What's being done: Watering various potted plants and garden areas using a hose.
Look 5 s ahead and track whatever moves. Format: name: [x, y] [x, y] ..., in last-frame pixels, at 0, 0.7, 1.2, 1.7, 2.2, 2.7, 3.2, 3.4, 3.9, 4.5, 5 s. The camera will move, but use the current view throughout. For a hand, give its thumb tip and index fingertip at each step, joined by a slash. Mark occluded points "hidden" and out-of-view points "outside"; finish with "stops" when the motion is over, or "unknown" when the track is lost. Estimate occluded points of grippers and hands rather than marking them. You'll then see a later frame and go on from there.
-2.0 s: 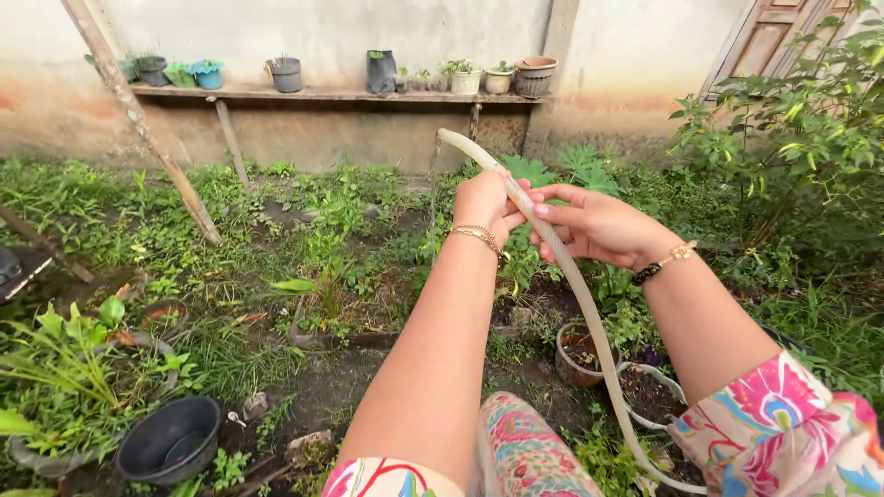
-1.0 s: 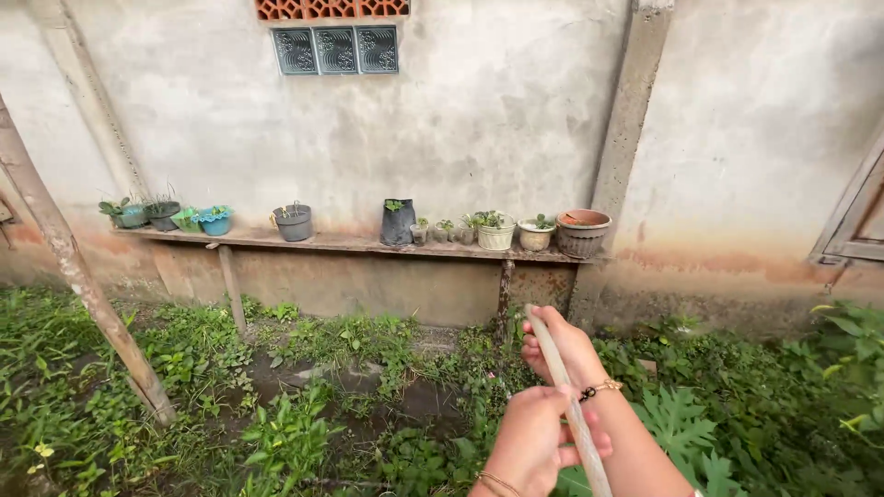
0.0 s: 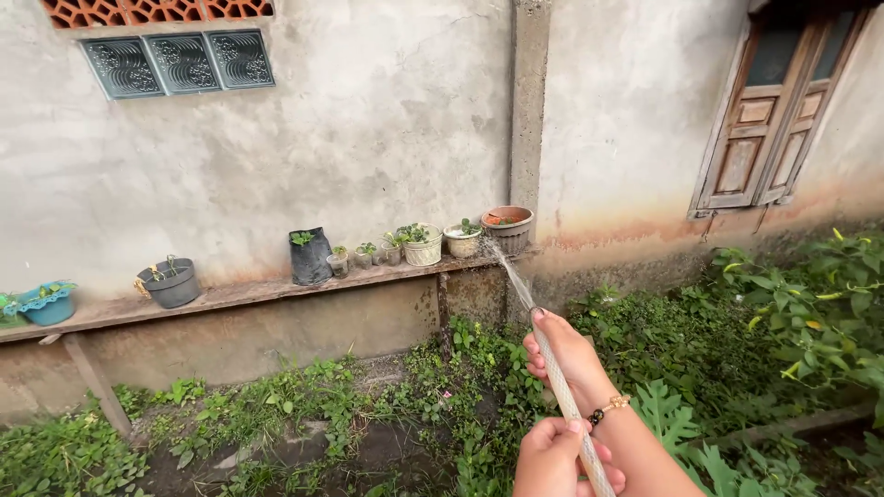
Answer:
translucent white garden hose: [569, 407] [587, 391] [592, 385] [595, 386] [608, 386] [620, 380] [623, 380] [626, 387] [644, 418] [624, 394] [619, 386]
left hand: [576, 423]/[583, 430] [592, 392]/[600, 398] [592, 379]/[603, 389] [595, 380]/[608, 391] [607, 380]/[618, 391] [618, 373]/[631, 386] [622, 372]/[636, 383] [623, 371]/[636, 382] [623, 357]/[633, 368] [579, 275]/[591, 291] [507, 264]/[515, 272]
right hand: [535, 311]/[532, 319] [546, 291]/[545, 297] [550, 287]/[551, 295] [551, 286]/[550, 294] [565, 280]/[562, 285] [580, 271]/[577, 276] [585, 271]/[584, 278] [585, 272]/[583, 278] [579, 271]/[581, 280] [555, 230]/[556, 242] [566, 238]/[570, 247]

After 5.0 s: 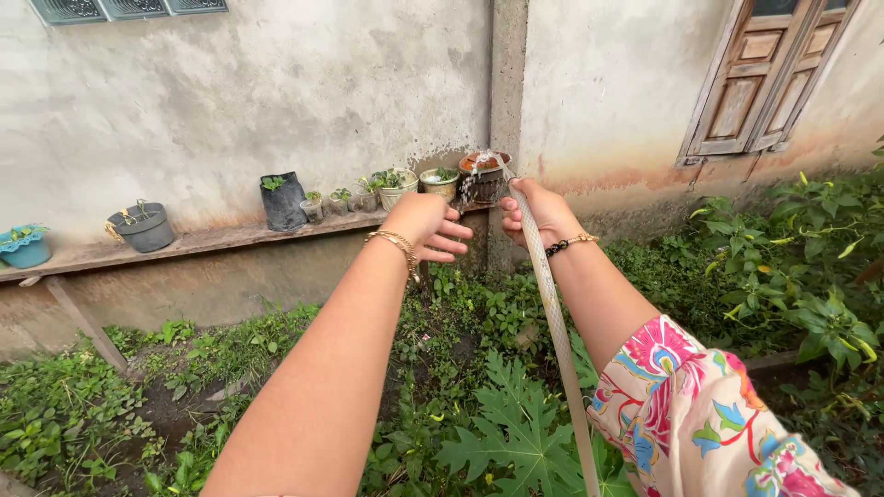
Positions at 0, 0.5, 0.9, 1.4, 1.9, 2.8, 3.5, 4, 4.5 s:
translucent white garden hose: [559, 331] [569, 315] [578, 313] [580, 298] [588, 298] [624, 292] [620, 298] [569, 291] [558, 286]
left hand: [445, 207]/[457, 216] [403, 221]/[405, 223] [406, 218]/[408, 222] [395, 222]/[399, 225] [417, 218]/[418, 219] [428, 207]/[430, 210] [416, 211]/[417, 213] [388, 219]/[388, 222] [370, 223]/[367, 226]
right hand: [513, 180]/[518, 190] [528, 172]/[526, 180] [532, 170]/[529, 175] [538, 154]/[537, 159] [542, 147]/[537, 155] [591, 123]/[593, 135] [586, 136]/[587, 146] [510, 151]/[514, 156] [500, 146]/[495, 149]

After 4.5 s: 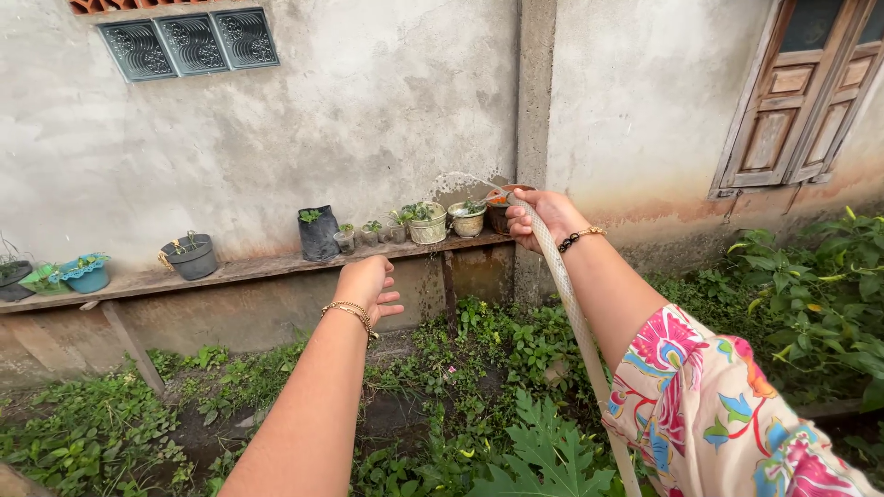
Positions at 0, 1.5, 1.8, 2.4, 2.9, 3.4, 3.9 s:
translucent white garden hose: [581, 335] [580, 336] [575, 335] [563, 335] [559, 334] [553, 334] [533, 335]
left hand: [388, 266]/[386, 268] [379, 265]/[373, 262] [373, 267]/[371, 264] [366, 268]/[366, 266] [361, 268]/[359, 265] [356, 270]/[355, 268] [340, 275]/[337, 275]
right hand: [519, 191]/[514, 193] [518, 185]/[519, 191] [511, 186]/[513, 194] [492, 191]/[497, 195] [488, 191]/[491, 195] [480, 194]/[485, 199] [460, 195]/[465, 203]

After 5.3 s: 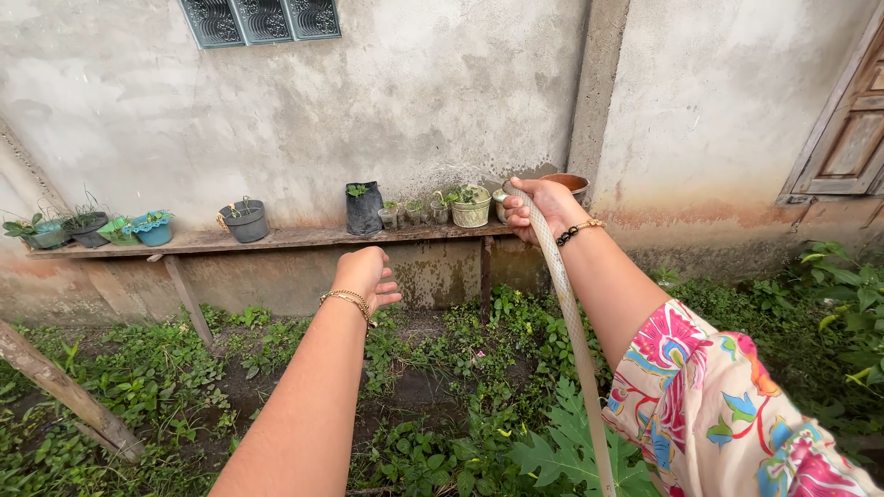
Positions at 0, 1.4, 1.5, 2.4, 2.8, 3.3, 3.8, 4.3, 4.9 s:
translucent white garden hose: [577, 331] [565, 331] [564, 331] [555, 325] [552, 324] stops
left hand: [382, 258]/[380, 259] [373, 259]/[369, 261] [372, 260]/[368, 261] [365, 268]/[367, 269] [368, 272]/[370, 275] [370, 272]/[372, 273] [372, 270]/[371, 272] [369, 274]/[370, 276] [365, 276]/[366, 278]
right hand: [514, 180]/[518, 189] [498, 183]/[504, 191] [497, 183]/[501, 191] [487, 175]/[486, 182] [487, 174]/[487, 181] [483, 177]/[479, 181] [484, 174]/[478, 177] [481, 170]/[479, 176] [478, 168]/[479, 177]

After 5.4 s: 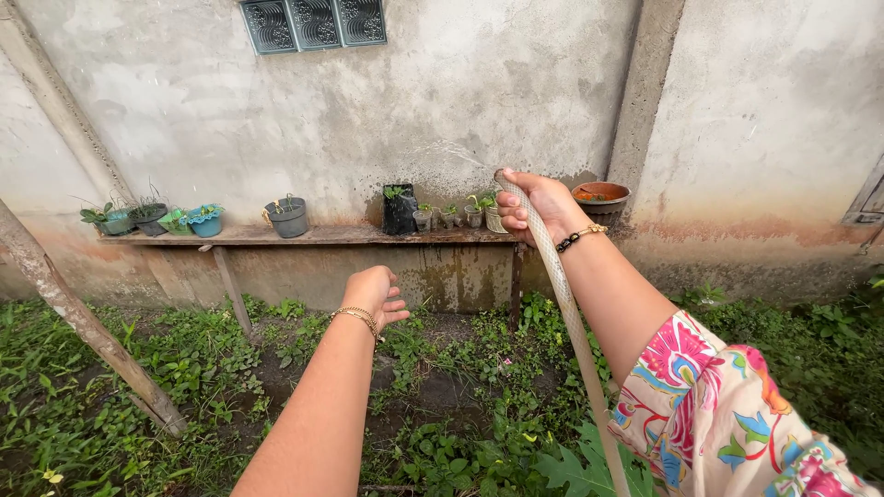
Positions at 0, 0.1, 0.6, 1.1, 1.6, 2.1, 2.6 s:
translucent white garden hose: [575, 326] [574, 326] [571, 322] [511, 348] [481, 357] [456, 375] [461, 380]
left hand: [389, 277]/[392, 279] [389, 277]/[391, 278] [388, 275]/[390, 276] [461, 289]/[474, 297] [485, 370]/[469, 362] [447, 380]/[452, 361] [405, 388]/[404, 375]
right hand: [509, 171]/[509, 180] [508, 171]/[510, 179] [505, 168]/[505, 176] [481, 255]/[465, 255] [467, 304]/[460, 307] [429, 311]/[425, 313] [429, 304]/[426, 309]

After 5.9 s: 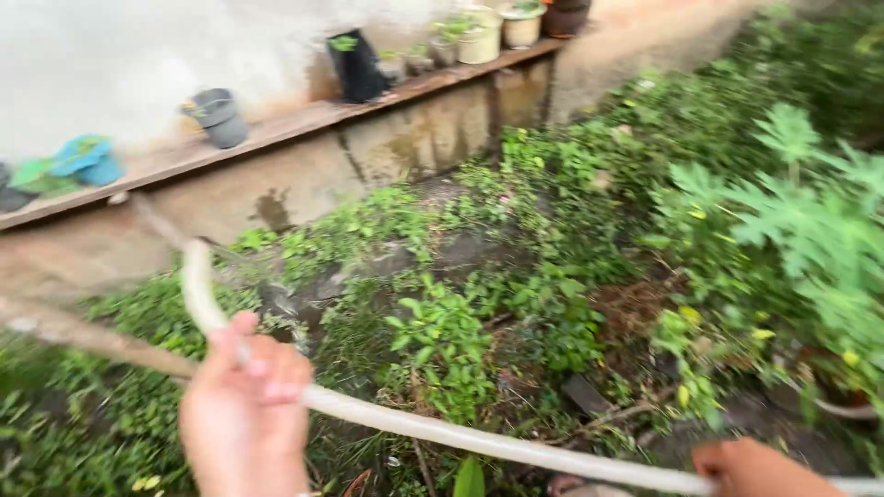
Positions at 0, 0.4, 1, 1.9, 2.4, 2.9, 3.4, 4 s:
translucent white garden hose: [414, 428] [317, 429] [371, 352] [386, 356] [399, 327] [425, 288] [439, 267] [425, 262]
left hand: [211, 329]/[243, 321] [290, 390]/[307, 377] [408, 370]/[412, 369] [262, 392]/[279, 379] [258, 361]/[279, 351] [272, 315]/[288, 307] [315, 289]/[325, 285] [293, 314]/[303, 306]

